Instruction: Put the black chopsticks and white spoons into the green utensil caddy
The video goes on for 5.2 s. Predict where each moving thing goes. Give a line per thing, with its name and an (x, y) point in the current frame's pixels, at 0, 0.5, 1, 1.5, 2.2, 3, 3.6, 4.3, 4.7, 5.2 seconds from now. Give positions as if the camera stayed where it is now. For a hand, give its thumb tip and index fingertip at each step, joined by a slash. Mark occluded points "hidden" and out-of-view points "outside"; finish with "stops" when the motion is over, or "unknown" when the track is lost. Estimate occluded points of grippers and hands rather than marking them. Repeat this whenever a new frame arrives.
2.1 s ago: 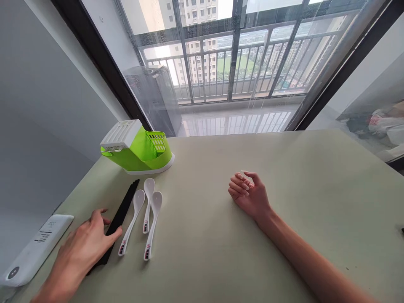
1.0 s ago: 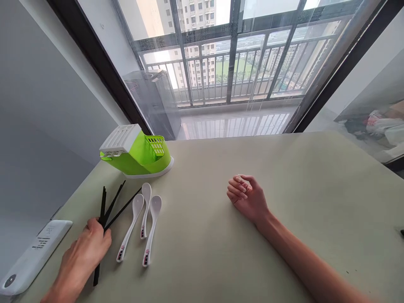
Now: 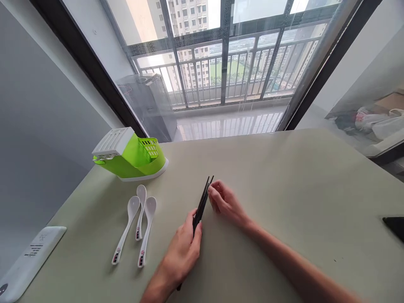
bunch of black chopsticks: (196, 221) (204, 219) (206, 218) (206, 221) (202, 237) stops
left hand: (201, 222)/(201, 211) (197, 238)/(201, 210) (200, 236)/(204, 212) (203, 232)/(205, 213) (203, 231)/(197, 212) (153, 225)/(133, 211) (154, 235)/(139, 218) (147, 228)/(125, 217) (147, 226)/(127, 218) (148, 227)/(133, 220)
right hand: (210, 188)/(212, 195) (204, 198)/(206, 203) (203, 200)/(206, 205) stops

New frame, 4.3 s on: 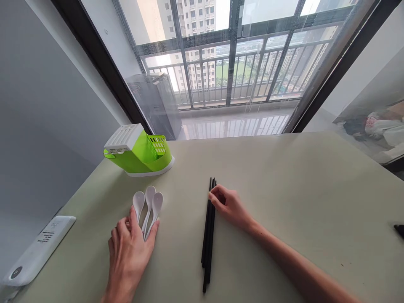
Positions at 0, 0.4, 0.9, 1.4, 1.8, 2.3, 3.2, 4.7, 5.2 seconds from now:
three white spoons: (146, 216) (147, 216) (150, 214) (153, 212) (160, 209) (212, 202) (236, 210) (235, 223) (235, 223)
green utensil caddy: (139, 152) (139, 152) (139, 152) (139, 152) (139, 152) (139, 152) (139, 152) (140, 154) (183, 149)
left hand: (153, 221)/(133, 209) (153, 219)/(134, 210) (154, 220)/(140, 213) (155, 220)/(150, 219) (159, 218)/(157, 212) (208, 214)/(209, 202) (228, 225)/(232, 209) (132, 146)/(123, 136) (192, 140)/(188, 131)
right hand: (210, 195)/(213, 202) (210, 195)/(213, 202) (210, 195)/(214, 202) (210, 195)/(213, 202) (210, 196)/(213, 202) (221, 184)/(219, 171) (225, 185)/(221, 187) (241, 169)/(238, 173) (240, 169)/(237, 174)

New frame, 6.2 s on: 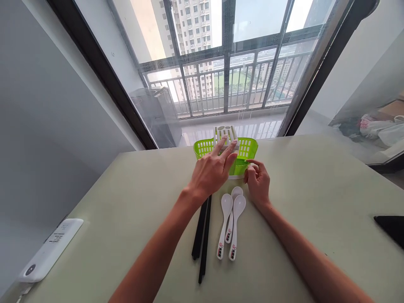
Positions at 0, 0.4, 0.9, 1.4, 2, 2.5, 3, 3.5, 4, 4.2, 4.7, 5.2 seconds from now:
pair of black chopsticks: hidden hidden hidden hidden hidden hidden (196, 203) (195, 207) (194, 208) (187, 201) (191, 188) (190, 180)
left hand: (236, 156)/(237, 143) (184, 169)/(186, 164) (192, 181)/(195, 180) (205, 193)/(197, 196) (204, 193)/(196, 195) (201, 193)/(195, 195) (198, 191)/(195, 194) (200, 189)/(195, 193) (195, 192)/(195, 195) (193, 192)/(195, 193) (187, 190)/(190, 192) (185, 182)/(189, 186)
right hand: (249, 167)/(246, 163) (250, 167)/(247, 164) (253, 166)/(250, 164) (254, 164)/(251, 165) (255, 163)/(252, 164) (255, 162)/(250, 164) (254, 160)/(249, 163) (252, 162)/(250, 160) (260, 185)/(263, 180) (267, 207)/(271, 204) unknown

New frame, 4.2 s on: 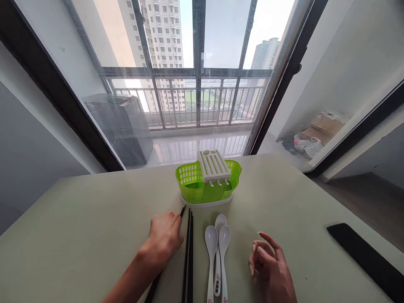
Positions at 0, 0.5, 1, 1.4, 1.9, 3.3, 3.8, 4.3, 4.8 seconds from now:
pair of black chopsticks: (167, 248) (172, 227) (175, 219) (185, 201) (186, 199) (177, 205) (185, 186) (196, 155) (195, 164)
left hand: (175, 234)/(176, 234) (168, 233)/(170, 233) (165, 223)/(169, 228) (175, 205)/(181, 200) (175, 205)/(182, 199) (170, 216)/(170, 215) (175, 226)/(178, 222) (157, 202)/(164, 205) (135, 185)/(154, 183)

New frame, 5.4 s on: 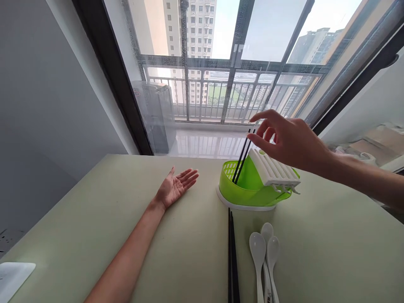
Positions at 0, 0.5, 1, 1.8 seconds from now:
pair of black chopsticks: hidden hidden (231, 257) (230, 245)
right hand: (247, 141)/(248, 126) (247, 261)/(251, 271) (242, 292)/(239, 296) (235, 289)/(245, 296)

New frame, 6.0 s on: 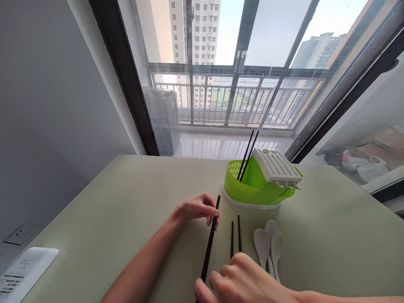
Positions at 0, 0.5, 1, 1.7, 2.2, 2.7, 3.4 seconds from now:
bunch of black chopsticks: (236, 242) (236, 242) (236, 242) (236, 242) (236, 242) (236, 242) (234, 254)
pair of black chopsticks: (210, 242) (206, 250) (245, 138) (256, 152) (247, 156) stops
left hand: (214, 214)/(213, 218) (212, 217)/(209, 222) (208, 180)/(216, 186) (210, 178)/(210, 182) stops

